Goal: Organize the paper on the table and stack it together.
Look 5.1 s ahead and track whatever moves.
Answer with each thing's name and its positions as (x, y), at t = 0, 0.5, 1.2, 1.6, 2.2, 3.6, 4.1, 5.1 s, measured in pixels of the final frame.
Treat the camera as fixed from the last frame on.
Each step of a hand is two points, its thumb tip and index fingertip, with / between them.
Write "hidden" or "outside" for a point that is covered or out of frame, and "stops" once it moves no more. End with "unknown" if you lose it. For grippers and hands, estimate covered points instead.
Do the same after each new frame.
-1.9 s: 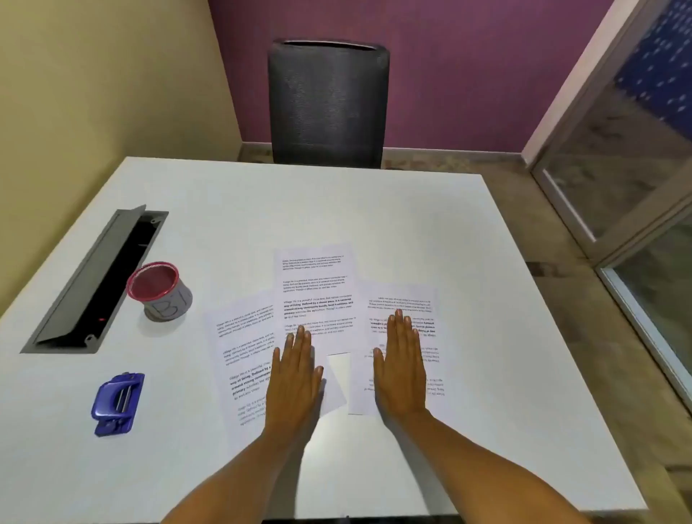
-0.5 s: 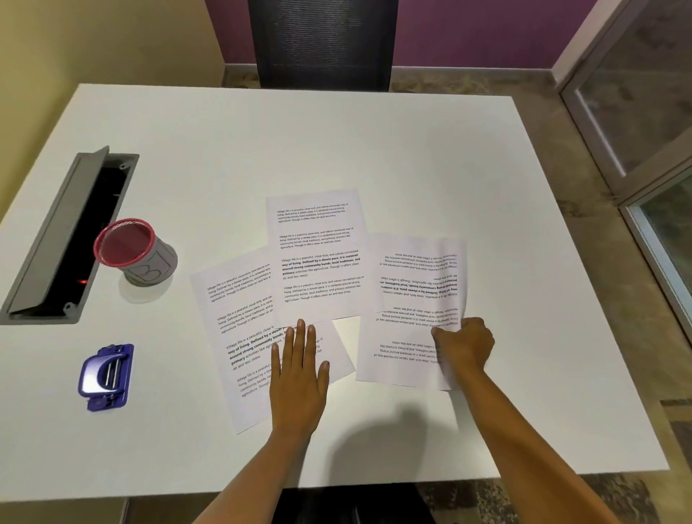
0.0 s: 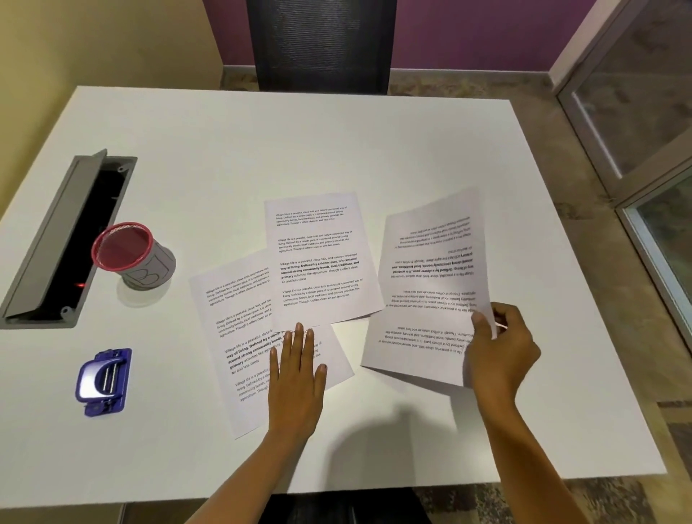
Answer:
printed white paper sheet: (427, 290) (402, 265) (319, 273) (299, 259) (298, 255) (304, 287) (273, 335) (294, 291)
printed white paper sheet: (321, 258) (290, 261) (273, 229) (252, 239) (253, 250) (296, 280) (270, 333) (293, 281)
printed white paper sheet: (264, 339) (264, 339) (264, 339) (264, 339) (264, 339) (264, 339) (265, 341) (284, 282)
left hand: (317, 362)/(304, 330) (276, 304)/(279, 288) (209, 265)/(239, 267) (225, 274)/(238, 285) (256, 279)/(220, 266) (253, 308)/(245, 295) (241, 353)/(208, 349) (244, 327)/(236, 320)
right hand: (483, 314)/(487, 307) (472, 258)/(466, 258) (322, 210)/(314, 220) (274, 215)/(273, 224) (325, 262)/(364, 248) (354, 290)/(355, 282) (322, 317)/(330, 310) (354, 304)/(351, 295)

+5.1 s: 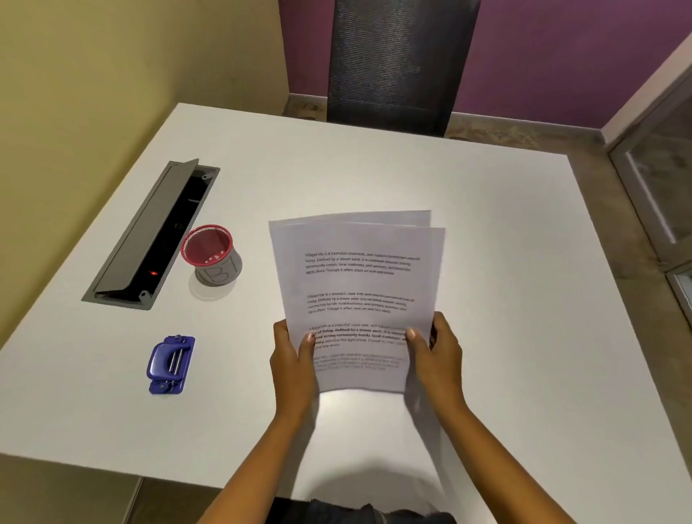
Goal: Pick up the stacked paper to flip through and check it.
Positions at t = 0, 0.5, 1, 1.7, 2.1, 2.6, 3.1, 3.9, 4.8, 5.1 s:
printed white paper sheet: (359, 308) (389, 310) (393, 323) (397, 335) (376, 284) (394, 309) (396, 316) (390, 321) (385, 306) (393, 287)
left hand: (308, 334)/(303, 327) (327, 317)/(322, 305) (325, 329)/(331, 332) (327, 339)/(338, 346) (328, 323)/(330, 308) (257, 293)/(297, 290) (310, 306)/(317, 299) (308, 323)/(310, 312) (311, 317)/(324, 315) (329, 321)/(332, 311)
right hand: (411, 329)/(412, 320) (436, 327)/(449, 309) (443, 341)/(455, 328) (443, 356)/(453, 346) (417, 367)/(418, 356) (476, 358)/(471, 347) (483, 345)/(480, 337) (467, 345)/(466, 331) (454, 355)/(474, 353) (414, 337)/(420, 322)

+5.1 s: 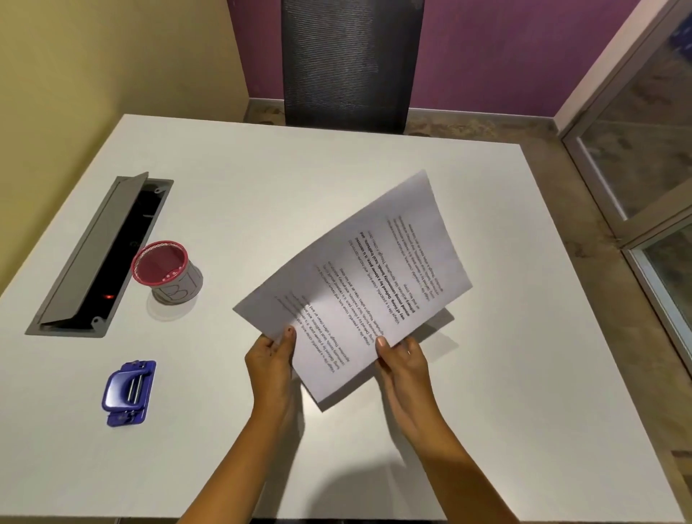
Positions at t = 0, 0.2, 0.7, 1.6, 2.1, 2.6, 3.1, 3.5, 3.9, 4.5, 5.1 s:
printed white paper sheet: (355, 290) (355, 273) (364, 272) (364, 306) (366, 309) (342, 289) (344, 278) (356, 318) (360, 312) (361, 326) (359, 338)
left hand: (291, 330)/(294, 320) (279, 324)/(286, 316) (299, 294)/(303, 280) (303, 322)/(309, 316) (306, 337)/(311, 330) (293, 327)/(298, 319) (289, 331)/(287, 318) (259, 321)/(265, 307) (263, 326)/(268, 316) (280, 347)/(281, 332) (278, 351)/(283, 357)
right hand: (379, 338)/(385, 322) (391, 319)/(395, 305) (410, 304)/(412, 290) (409, 329)/(411, 313) (405, 341)/(411, 325) (403, 354)/(420, 340) (413, 340)/(409, 323) (450, 326)/(442, 313) (448, 333)/(447, 325) (438, 351)/(440, 342) (442, 351)/(441, 346)

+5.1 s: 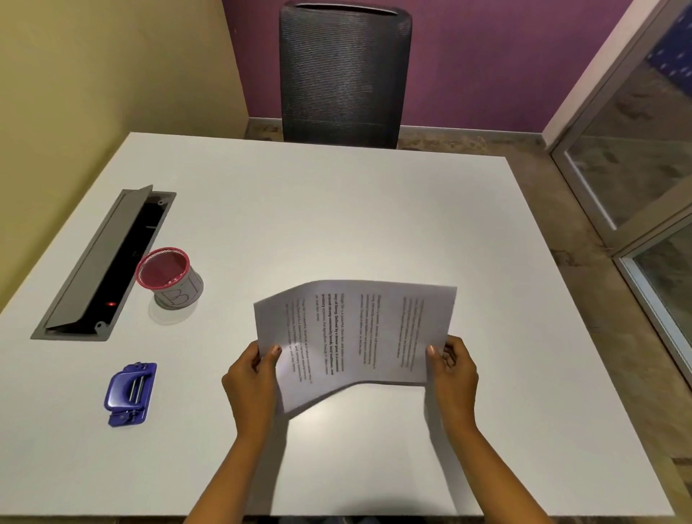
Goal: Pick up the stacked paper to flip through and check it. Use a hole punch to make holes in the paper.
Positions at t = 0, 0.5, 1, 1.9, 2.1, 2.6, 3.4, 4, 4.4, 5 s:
printed white paper sheet: (353, 335) (334, 311) (334, 321) (333, 350) (334, 350) (344, 358) (341, 352) (328, 348) (320, 347) (320, 349)
blue hole punch: (130, 393) (130, 393) (130, 393) (132, 394) (139, 392) (241, 353) (266, 351) stops
left hand: (275, 348)/(280, 354) (268, 353)/(264, 342) (269, 388)/(271, 392) (109, 390)/(110, 394) (124, 384)/(129, 387) (231, 345)/(235, 348) (250, 354)/(259, 325) (241, 368)/(259, 327) (246, 343)/(245, 324) (258, 340)/(255, 342)
right hand: (431, 348)/(430, 342) (393, 348)/(390, 350) (377, 349)/(374, 345) (379, 357)/(382, 364) (380, 357)/(384, 366) (388, 363)/(391, 369) (386, 357)/(392, 365) (372, 350)/(375, 354) (364, 350)/(369, 355) (364, 354)/(379, 361)

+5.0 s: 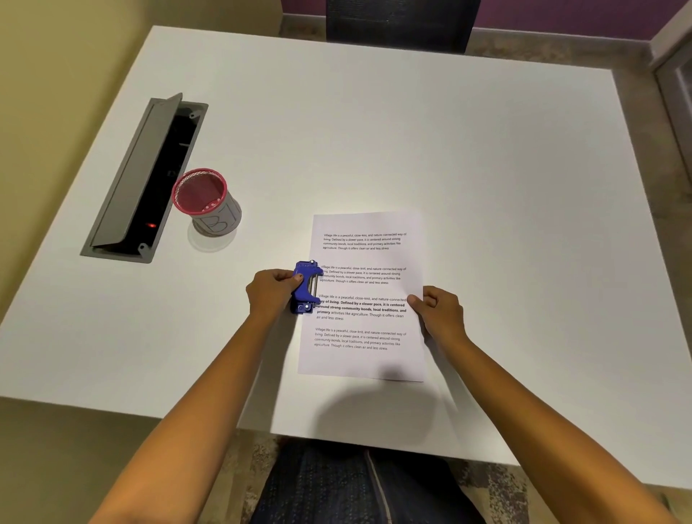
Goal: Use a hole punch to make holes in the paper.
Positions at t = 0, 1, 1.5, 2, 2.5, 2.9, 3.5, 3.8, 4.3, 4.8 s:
printed white paper sheet: (364, 292) (363, 292) (363, 293) (362, 294) (362, 295) (362, 295) (363, 295) (363, 295) (364, 293) (403, 287)
right hand: (411, 301)/(428, 311) (408, 300)/(420, 309) (408, 300)/(414, 307) (407, 301)/(420, 314) (408, 300)/(427, 308) (408, 300)/(429, 308) (409, 299)/(428, 308) (409, 300)/(427, 310) (410, 300)/(425, 309) (450, 297)/(453, 300)

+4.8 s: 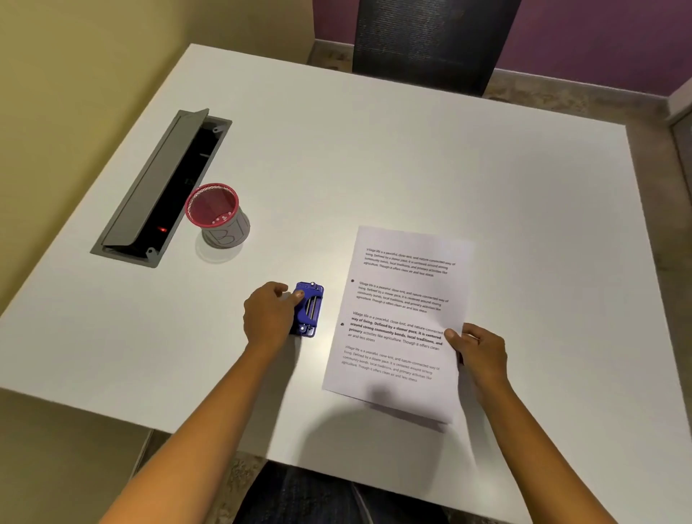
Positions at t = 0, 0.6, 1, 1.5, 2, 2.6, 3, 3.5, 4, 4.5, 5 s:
printed white paper sheet: (400, 319) (416, 291) (423, 294) (436, 308) (444, 304) (482, 284) (538, 228) (537, 224) (536, 231) (535, 229) (543, 232)
left hand: (298, 293)/(288, 293) (348, 296)/(343, 304) (331, 290)/(339, 300) (366, 263)/(367, 272) (364, 251)/(370, 255) (403, 265)/(402, 269) (468, 217)/(467, 224) (480, 218)/(485, 221) (473, 219)/(481, 217) (475, 224)/(480, 227) (416, 273)/(421, 275)
right hand: (446, 334)/(449, 338) (469, 319)/(467, 320) (474, 323)/(475, 317) (489, 333)/(489, 324) (495, 329)/(495, 318) (527, 306)/(531, 301) (587, 239)/(594, 237) (580, 234)/(589, 234) (578, 250)/(581, 248) (582, 249)/(582, 241) (486, 298)/(483, 286)

